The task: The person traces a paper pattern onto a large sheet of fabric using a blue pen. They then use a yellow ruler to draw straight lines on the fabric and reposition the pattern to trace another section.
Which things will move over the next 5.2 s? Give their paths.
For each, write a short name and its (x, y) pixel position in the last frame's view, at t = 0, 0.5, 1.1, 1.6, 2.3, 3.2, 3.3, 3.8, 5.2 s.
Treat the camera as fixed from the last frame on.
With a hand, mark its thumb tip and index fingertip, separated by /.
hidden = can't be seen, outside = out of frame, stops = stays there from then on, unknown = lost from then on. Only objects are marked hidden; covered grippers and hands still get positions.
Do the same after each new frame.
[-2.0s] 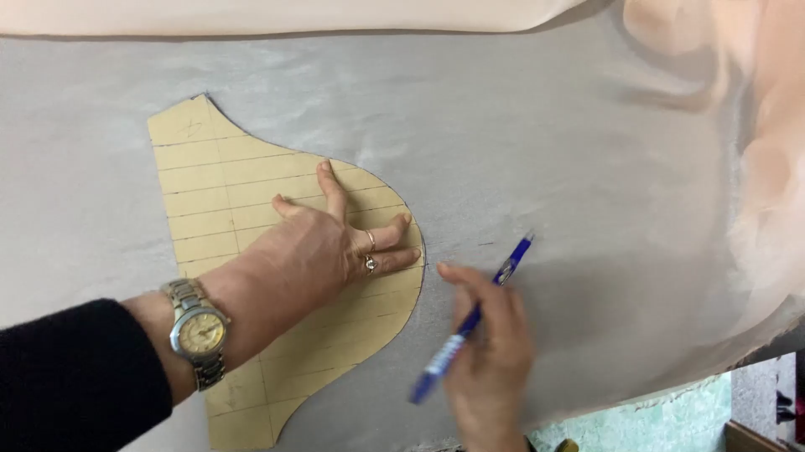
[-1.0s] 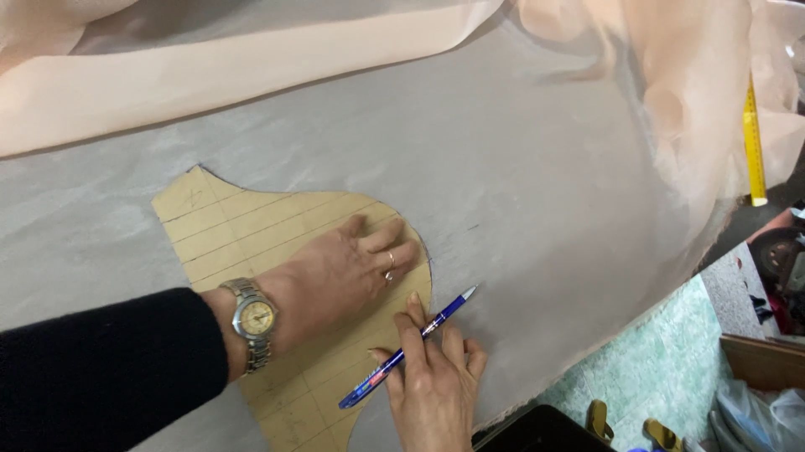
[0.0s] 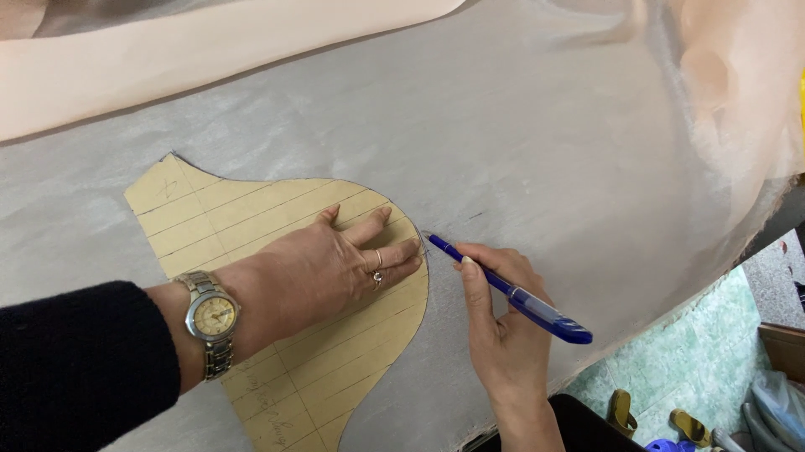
blue pen: (509, 290) (509, 291) (509, 299) (511, 313) (513, 320) (518, 340) (517, 342) (517, 345) (413, 358)
left hand: (336, 275)/(418, 260) (320, 282)/(419, 264) (332, 279)/(419, 261) (316, 278)/(418, 259) (325, 284)/(419, 274) (318, 267)/(421, 284) (320, 274)/(418, 287) (319, 273)/(419, 291) (322, 272)/(409, 291)
right hand: (469, 262)/(455, 249) (468, 264)/(453, 252) (468, 271)/(452, 259) (469, 287)/(455, 277) (471, 291)/(456, 278) (475, 309)/(460, 296) (473, 309)/(459, 295) (476, 313)/(460, 298) (350, 373)/(398, 342)

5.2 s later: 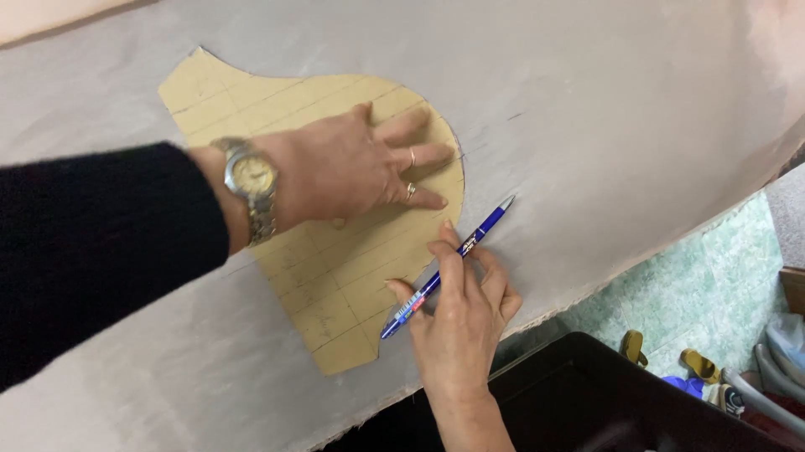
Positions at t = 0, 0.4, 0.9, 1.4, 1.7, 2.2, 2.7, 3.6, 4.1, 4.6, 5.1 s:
blue pen: (448, 267) (447, 270) (500, 280) (545, 254) (544, 256) (540, 277) (533, 307) (524, 317) (510, 356) (482, 334) (494, 295)
left hand: (355, 187)/(442, 206) (355, 235)/(401, 234) (358, 249)/(445, 223) (353, 256)/(447, 230) (349, 261)/(448, 235) (350, 264)/(450, 235) (372, 250)/(447, 234) (374, 250)/(443, 247) (364, 248)/(439, 246) (368, 249)/(437, 244) (353, 275)/(443, 243)
right hand: (387, 283)/(433, 253) (388, 284)/(432, 254) (482, 260)/(479, 228) (518, 228)/(503, 211) (516, 230)/(501, 215) (510, 248)/(493, 233) (502, 278)/(486, 263) (493, 286)/(480, 270) (477, 320)/(465, 301) (450, 323)/(447, 297) (456, 298)/(468, 265)

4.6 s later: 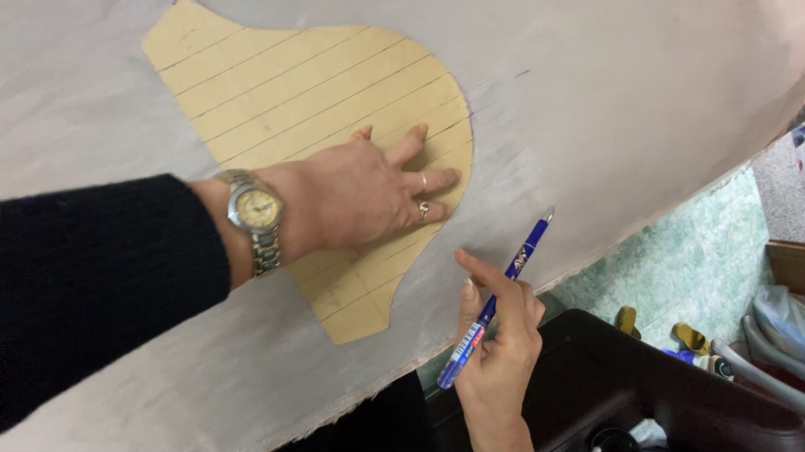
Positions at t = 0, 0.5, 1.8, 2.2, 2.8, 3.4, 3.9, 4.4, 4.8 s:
blue pen: (498, 298) (509, 258) (480, 211) (472, 211) (473, 209) (636, 195) (718, 188) (519, 312) (475, 321)
left hand: (374, 219)/(445, 212) (360, 246)/(451, 211) (340, 252)/(429, 214) (341, 264)/(394, 235) (335, 313)/(410, 251) (363, 326)/(426, 241) (358, 328)/(425, 243) (379, 327)/(432, 248) (388, 337)/(432, 240)
right hand: (465, 288)/(460, 262) (469, 263)/(480, 229) (456, 219)/(451, 189) (434, 231)/(442, 201) (434, 230)/(442, 200) (608, 191)/(621, 155) (693, 189)/(706, 154) (476, 319)/(460, 316) (431, 335)/(423, 335)

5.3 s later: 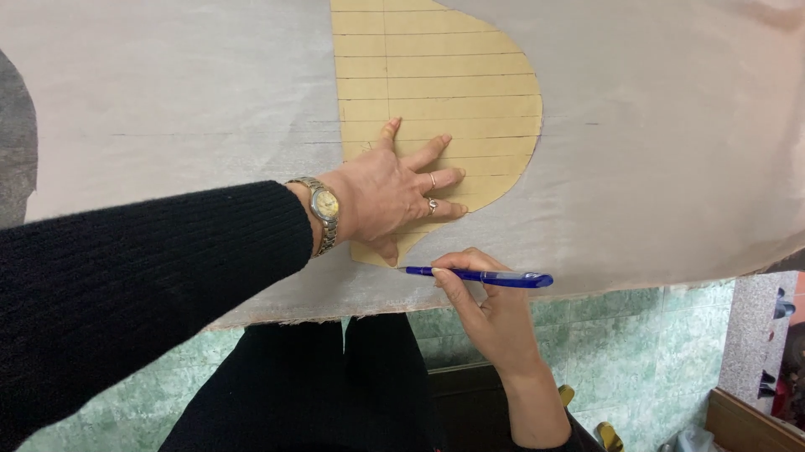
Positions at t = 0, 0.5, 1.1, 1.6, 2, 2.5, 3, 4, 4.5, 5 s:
blue pen: (475, 275) (474, 274) (485, 260) (495, 259) (494, 259) (503, 250) (530, 244) (534, 245) (554, 239) (576, 234)
left hand: (379, 261)/(456, 214) (384, 260)/(459, 214) (379, 262)/(457, 214) (388, 259)/(457, 217) (402, 236)/(455, 214) stops
right hand: (434, 270)/(429, 270) (432, 269)/(427, 269) (444, 253)/(437, 252) (457, 246)/(449, 247) (454, 246)/(447, 248) (465, 238)/(457, 240) (492, 227)/(485, 228) (498, 226)/(491, 227) (518, 220)/(509, 220) (541, 212)/(533, 212)

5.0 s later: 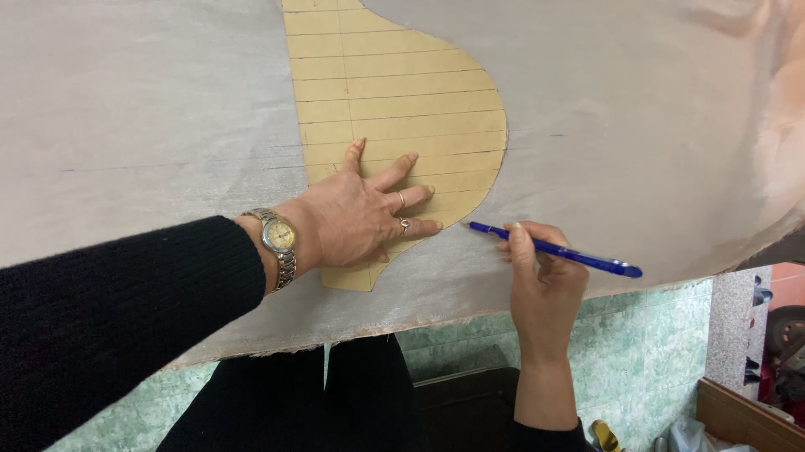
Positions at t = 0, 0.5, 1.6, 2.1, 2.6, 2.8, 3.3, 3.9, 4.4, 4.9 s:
blue pen: (550, 249) (536, 296) (446, 356) (439, 356) (443, 356) (445, 357) (461, 351) (459, 341) stops
left hand: (376, 256)/(433, 229) (381, 263)/(436, 227) (364, 295)/(436, 226) stops
right hand: (514, 228)/(506, 227) (508, 264)/(515, 248) (392, 320)/(392, 317) (386, 318)/(385, 315) (393, 317)/(393, 315) (392, 318)/(393, 314) (412, 316)/(410, 304) (403, 311)/(400, 309) stops

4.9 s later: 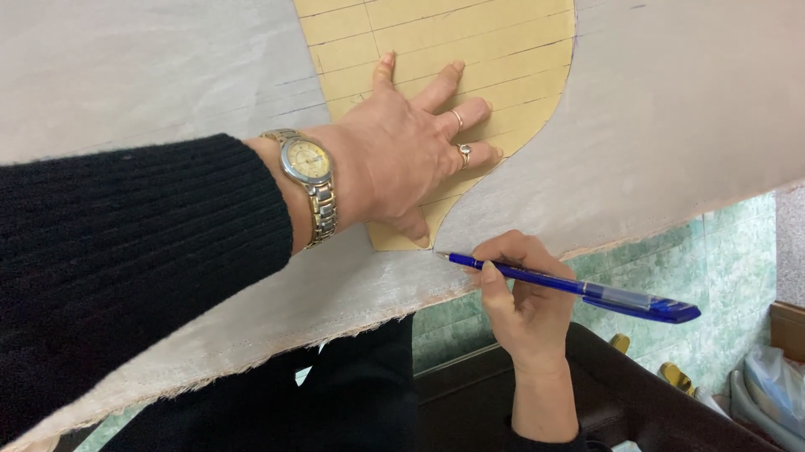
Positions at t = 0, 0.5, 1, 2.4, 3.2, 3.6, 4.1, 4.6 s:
blue pen: (565, 284) (643, 201) (527, 78) (526, 74) (530, 70) (528, 71) (522, 79) (500, 87)
left hand: (426, 249)/(495, 154) (429, 238)/(508, 134) (421, 228)/(499, 133) (302, 148)/(319, 121) (327, 163)/(333, 139) (326, 166)/(333, 142) (352, 157)/(354, 128) (381, 183)/(403, 96)
right hand: (483, 262)/(474, 265) (622, 140)/(614, 109) (521, 51)/(507, 25) (518, 54)/(516, 30) (520, 48)/(519, 36) (518, 50)/(520, 35) (522, 56)/(519, 34) (501, 62)/(502, 37)

